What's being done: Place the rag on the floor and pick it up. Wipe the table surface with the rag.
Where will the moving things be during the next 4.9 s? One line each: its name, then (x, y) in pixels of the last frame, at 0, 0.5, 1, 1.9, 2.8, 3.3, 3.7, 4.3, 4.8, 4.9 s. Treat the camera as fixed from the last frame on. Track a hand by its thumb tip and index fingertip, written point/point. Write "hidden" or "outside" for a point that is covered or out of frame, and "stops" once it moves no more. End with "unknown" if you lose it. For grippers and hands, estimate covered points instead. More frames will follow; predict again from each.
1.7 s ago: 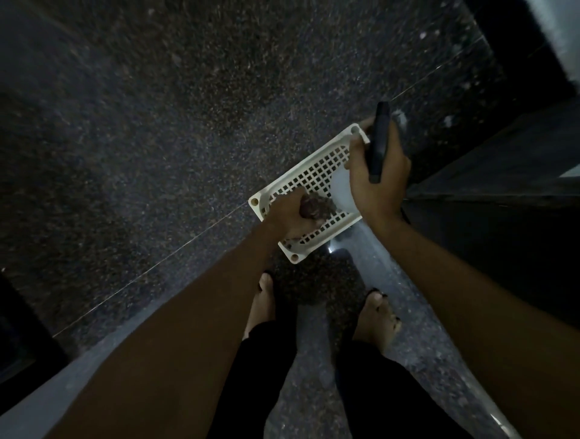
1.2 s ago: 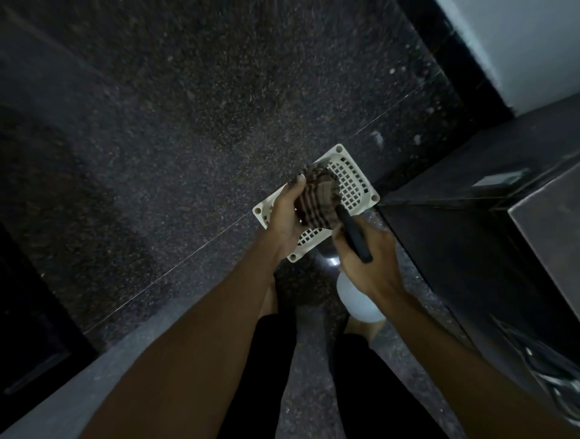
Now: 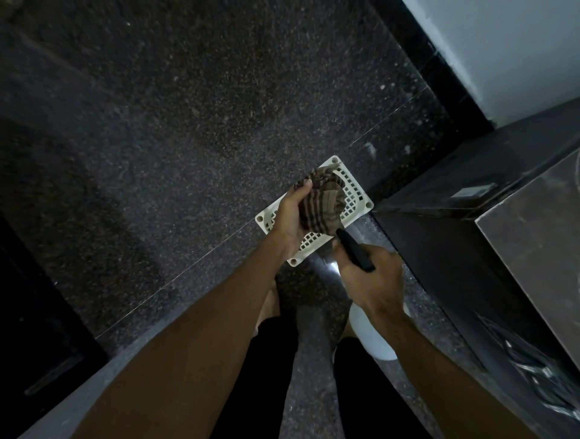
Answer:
brown checked rag: (322, 201) (326, 203) (331, 203) (278, 213) (337, 208) outside outside outside outside outside
white spray bottle with black nozzle: (372, 308) (377, 303) (377, 295) (335, 186) (354, 190) stops
left hand: (311, 182)/(320, 188) (317, 184)/(325, 189) (325, 187)/(328, 189) (267, 199)/(275, 203) (327, 190)/(338, 186) (567, 269)/(561, 261) outside outside outside outside
right hand: (336, 241)/(349, 275) (342, 236)/(355, 271) (344, 232)/(358, 264) (320, 177)/(346, 164) (386, 216)/(366, 214) outside outside outside outside outside

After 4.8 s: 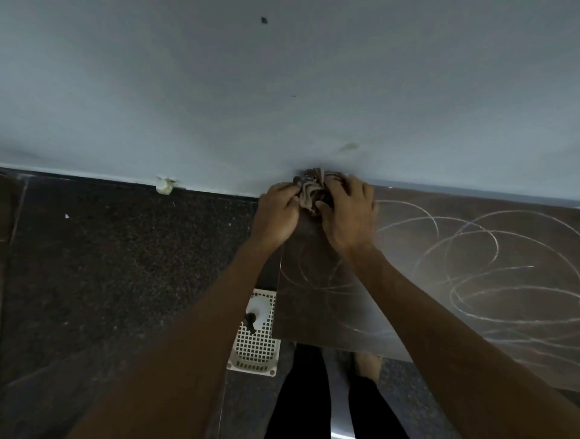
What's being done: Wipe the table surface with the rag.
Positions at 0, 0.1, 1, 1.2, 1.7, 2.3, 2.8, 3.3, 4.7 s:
brown checked rag: (315, 189) (309, 186) (295, 192) (292, 215) (313, 200) (340, 200) (330, 199) (319, 191) (307, 185)
left hand: (295, 202)/(302, 195) (276, 203)/(284, 187) (279, 198)/(288, 164) (274, 199)/(289, 165) (275, 207)/(288, 181) (275, 219)/(300, 172) (280, 205)/(299, 161) (282, 204)/(297, 159) (284, 204)/(297, 161)
right hand: (322, 202)/(328, 176) (315, 201)/(321, 178) (305, 203)/(306, 180) (305, 226)/(304, 205) (325, 215)/(326, 189) (356, 214)/(358, 192) (344, 208)/(346, 186) (340, 196)/(342, 180) (315, 193)/(316, 185)

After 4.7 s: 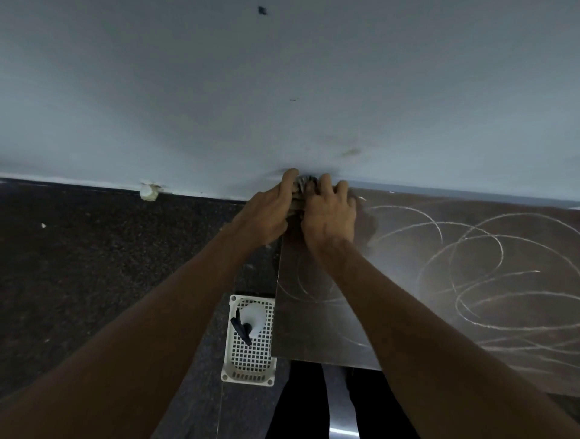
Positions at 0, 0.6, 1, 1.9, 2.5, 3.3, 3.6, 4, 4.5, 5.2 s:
brown checked rag: (304, 193) (317, 218) (292, 290) (280, 250) (272, 355) (301, 360) (319, 280) (277, 351) (356, 252) (359, 337)
left hand: (280, 213)/(293, 167) (276, 212)/(292, 167) (281, 212)/(303, 182) (306, 195)/(291, 196) (293, 200)/(300, 186) (307, 244)/(313, 212) (305, 238)/(314, 211) (311, 241)/(314, 210) (335, 290)/(316, 210) (317, 306)/(315, 210)
right hand: (313, 201)/(313, 192) (329, 226)/(324, 197) (312, 305)/(301, 281) (292, 258)/(283, 228) (294, 388)/(272, 345) (330, 375)/(309, 343) (341, 301)/(330, 263) (293, 376)/(278, 335) (379, 271)/(374, 239) (380, 362)/(371, 325)

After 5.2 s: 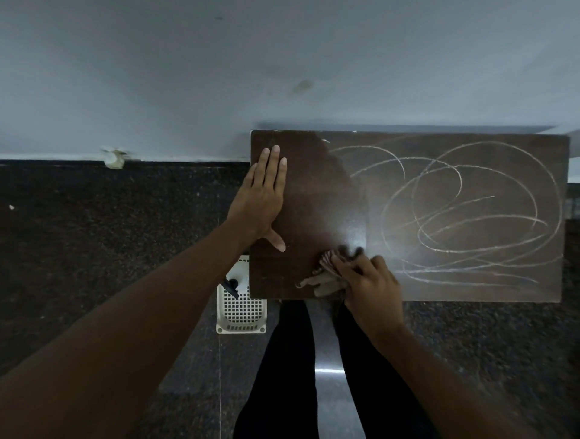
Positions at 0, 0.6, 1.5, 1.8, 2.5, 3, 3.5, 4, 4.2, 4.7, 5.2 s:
brown checked rag: (330, 273) (329, 179) (347, 169) (343, 143) (373, 143) (288, 137) (393, 136) (267, 137) (308, 143) (384, 172) (337, 280)
left hand: (289, 249)/(278, 156) (285, 251)/(279, 157) (311, 244)/(280, 157) (305, 249)/(280, 156) (304, 249)/(279, 156) (304, 248)/(276, 158) (303, 248)/(277, 157) (309, 250)/(283, 164) (305, 248)/(275, 157) (305, 251)/(276, 157) (304, 264)/(308, 164)
right hand: (350, 292)/(340, 261) (346, 194)/(341, 167) (363, 189)/(367, 158) (353, 163)/(360, 138) (377, 167)/(393, 140) (301, 150)/(302, 127) (398, 157)/(412, 141) (279, 139)/(280, 123) (325, 155)/(324, 126) (401, 191)/(402, 163) (352, 308)/(351, 273)

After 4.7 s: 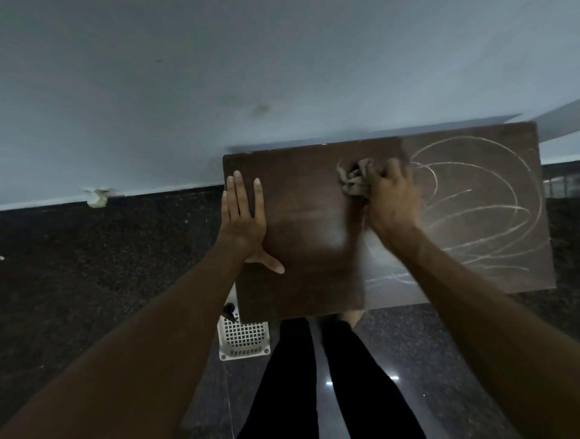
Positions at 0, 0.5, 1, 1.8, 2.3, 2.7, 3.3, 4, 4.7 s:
brown checked rag: (357, 179) (326, 293) (375, 162) (312, 202) (278, 232) (285, 238) (293, 280) (388, 175) (387, 264)
left hand: (289, 267)/(248, 178) (290, 281)/(280, 181) (291, 282)/(279, 179) (285, 281)/(277, 180) (289, 277)/(254, 187) (257, 272)/(244, 205) (314, 219)/(297, 166) (306, 265)/(294, 166) (308, 266)/(298, 163)
right hand: (376, 195)/(373, 168) (344, 320)/(339, 284) (401, 168)/(397, 154) (327, 216)/(321, 186) (286, 244)/(277, 211) (306, 252)/(289, 216) (307, 303)/(302, 263) (415, 181)/(405, 165) (402, 282)/(402, 251)

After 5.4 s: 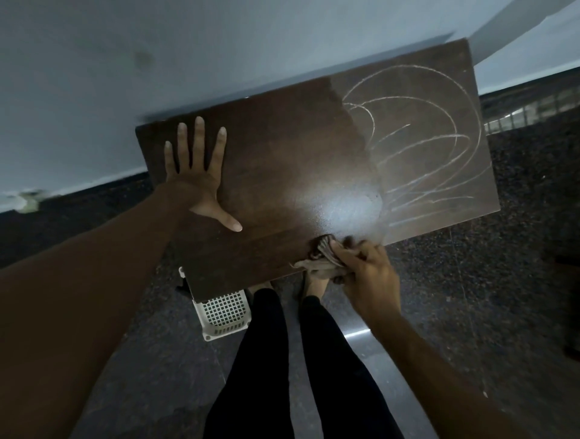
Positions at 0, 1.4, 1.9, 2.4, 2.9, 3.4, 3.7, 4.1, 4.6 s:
brown checked rag: (326, 258) (256, 142) (334, 96) (270, 114) (384, 68) (299, 93) (416, 60) (340, 80) (455, 48)
left hand: (247, 236)/(221, 128) (229, 236)/(213, 124) (230, 236)/(211, 119) (257, 228)/(227, 125) (276, 228)/(285, 124) (277, 227)/(283, 117) stops
right hand: (344, 281)/(334, 250) (268, 163)/(273, 126) (356, 114)/(354, 80) (292, 130)/(286, 95) (397, 90)/(401, 70) (316, 113)/(313, 74) (426, 76)/(429, 42) (349, 99)/(355, 66) (467, 68)/(469, 39)

